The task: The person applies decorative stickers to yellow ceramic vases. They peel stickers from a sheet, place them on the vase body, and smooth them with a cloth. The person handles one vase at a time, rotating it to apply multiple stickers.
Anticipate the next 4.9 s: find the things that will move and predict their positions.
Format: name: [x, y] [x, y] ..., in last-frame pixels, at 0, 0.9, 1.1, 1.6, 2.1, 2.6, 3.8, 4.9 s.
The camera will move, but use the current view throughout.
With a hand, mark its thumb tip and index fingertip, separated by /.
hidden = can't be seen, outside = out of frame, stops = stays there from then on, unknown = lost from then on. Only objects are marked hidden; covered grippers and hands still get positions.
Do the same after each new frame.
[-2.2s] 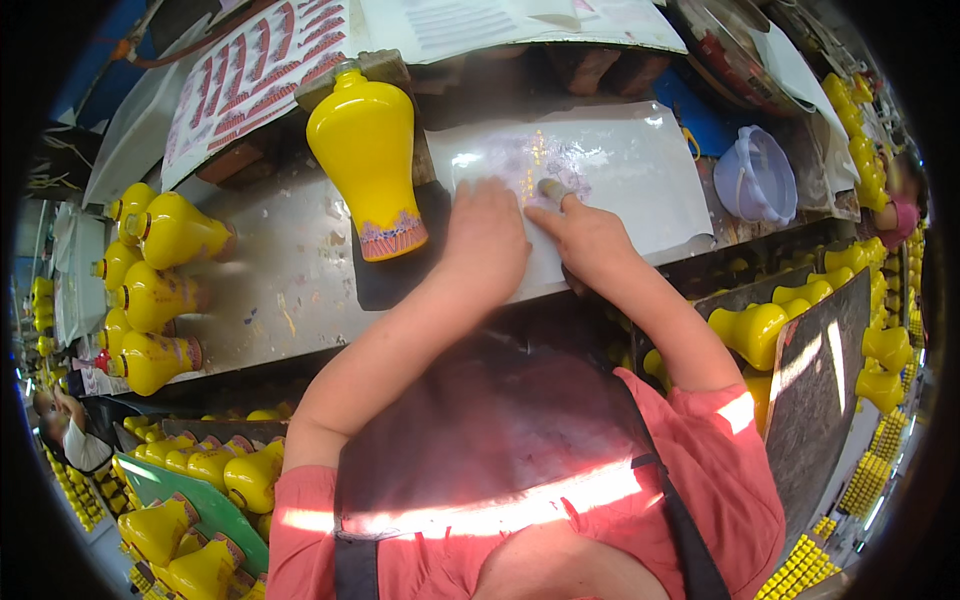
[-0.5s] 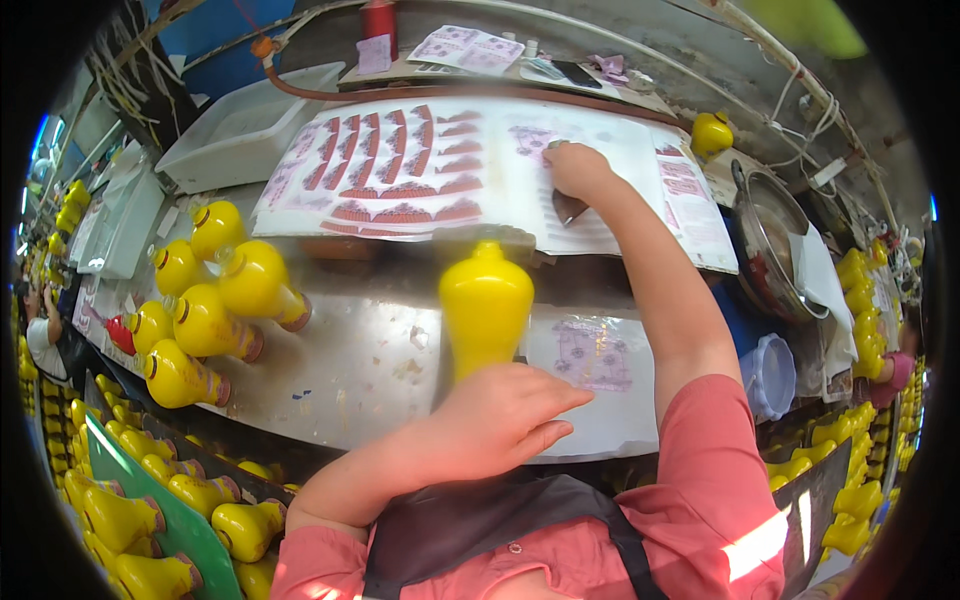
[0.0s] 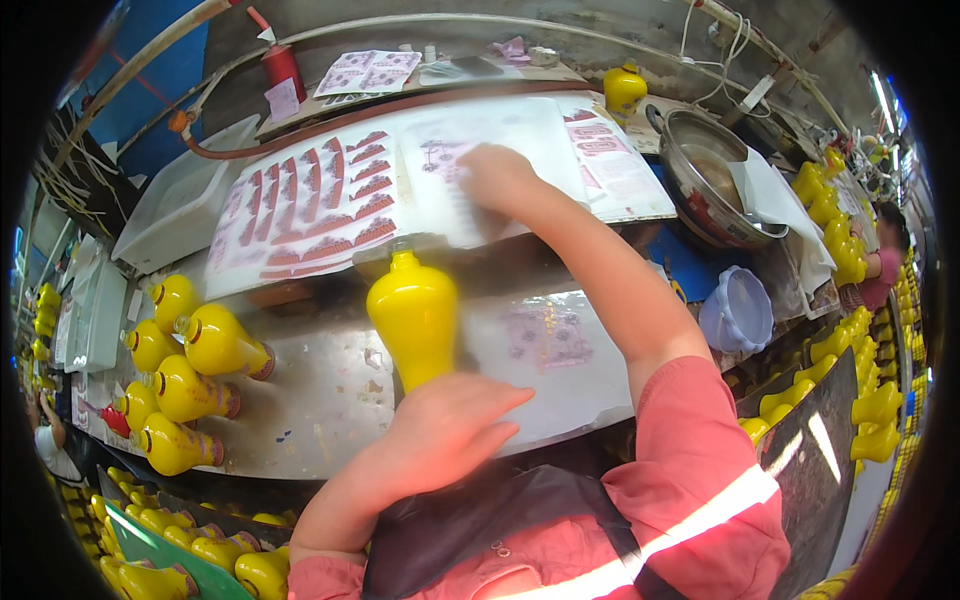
brown flat scraper: [489, 219] [494, 190] [497, 190] [478, 175] [488, 172] [495, 181] [541, 447] [539, 417]
purple lotus flower sticker: [442, 159] [442, 159] [442, 159] [436, 159] [444, 160] [416, 166] [414, 506] [426, 416]
left hand: [506, 428]/[522, 395] [497, 401]/[511, 369] [492, 401]/[508, 366] [483, 392]/[496, 358] [477, 375]/[491, 343] [438, 309]/[440, 273] [439, 419]/[425, 351] [391, 393]/[392, 372]
right hand: [467, 186]/[464, 171] [458, 164]/[467, 159] [460, 166]/[463, 151] [453, 154]/[454, 148] [458, 150]/[469, 145] [444, 151]/[458, 147] [475, 399]/[481, 399] [491, 371]/[488, 369]

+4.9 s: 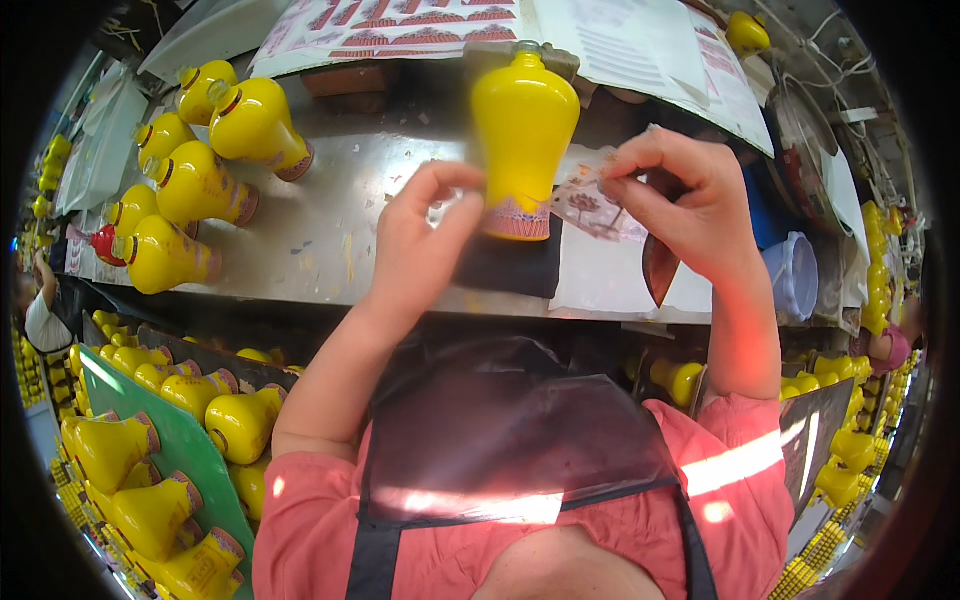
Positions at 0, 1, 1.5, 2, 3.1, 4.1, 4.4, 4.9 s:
brown flat scraper: [660, 264] [593, 177] [590, 233] [588, 241] [570, 247] [586, 241] [576, 237] [568, 222]
purple lotus flower sticker: [578, 202] [531, 138] [530, 143] [528, 140] [519, 145] [529, 145] stops
left hand: [472, 200]/[475, 178] [537, 160]/[462, 103] [491, 150]/[448, 90] [498, 157]/[451, 96] [510, 176]/[471, 97] [489, 152]/[472, 101] [508, 176]/[459, 95] [542, 166]/[496, 78]
right hand: [621, 196]/[620, 192] [560, 101]/[553, 73] [564, 160]/[580, 106] [560, 166]/[570, 116] [538, 171]/[572, 112] [564, 155]/[581, 110] [560, 155]/[582, 107] [545, 140]/[572, 88]

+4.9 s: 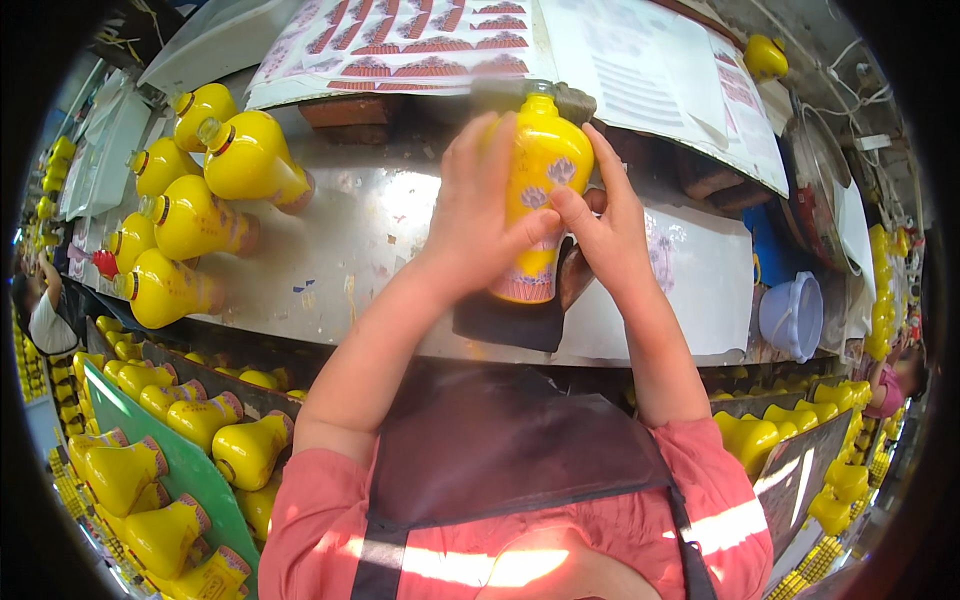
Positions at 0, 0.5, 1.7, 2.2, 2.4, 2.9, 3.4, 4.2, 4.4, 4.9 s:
brown flat scraper: [574, 276] hidden [595, 267] [584, 271] [589, 270] [581, 285] [580, 286] [580, 303] [577, 301] [584, 306]
left hand: [550, 217]/[505, 120] [553, 213]/[497, 123] [547, 218]/[494, 127] [550, 208]/[489, 121] [549, 206]/[488, 120] [530, 206]/[479, 127] [523, 207]/[473, 132] [503, 219]/[470, 149] [513, 223]/[470, 156] [517, 225]/[473, 153]
right hand: [555, 191]/[586, 129] [550, 175]/[525, 122] [560, 188]/[577, 129] [560, 184]/[578, 134] [564, 182]/[574, 135] [559, 208]/[594, 140] [552, 224]/[596, 133] [558, 226]/[597, 153] [555, 223]/[597, 148] [550, 232]/[598, 149]

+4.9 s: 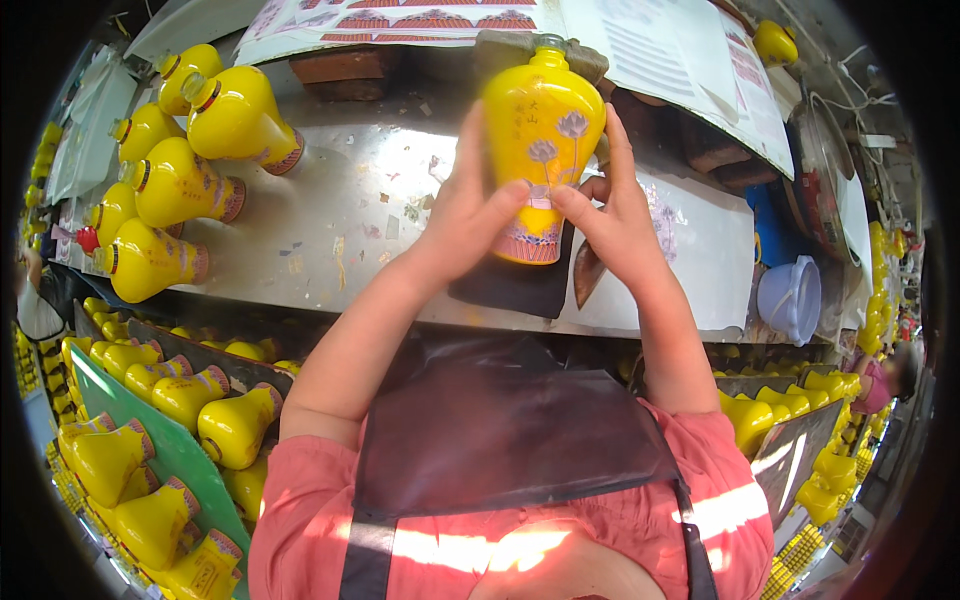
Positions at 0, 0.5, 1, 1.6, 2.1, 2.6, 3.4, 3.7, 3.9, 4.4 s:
brown flat scraper: [588, 271] [580, 262] [600, 244] [622, 212] [618, 208] [596, 122] [614, 238] [575, 272] [581, 272] [585, 269]
left hand: [520, 184]/[474, 110] [538, 179]/[476, 111] [541, 175]/[476, 96] [561, 148]/[509, 74] [546, 100]/[527, 65] [517, 84]/[528, 70] [524, 141]/[500, 72] [545, 169]/[544, 91] [550, 172]/[547, 92] [554, 183]/[542, 90]
right hand: [554, 192]/[606, 112] [555, 185]/[614, 100] [584, 160]/[617, 88] [575, 131]/[543, 88] [579, 141]/[562, 89] [602, 117]/[591, 88] [609, 195]/[605, 161] [546, 186]/[590, 123] [551, 188]/[594, 119] [554, 190]/[590, 120]

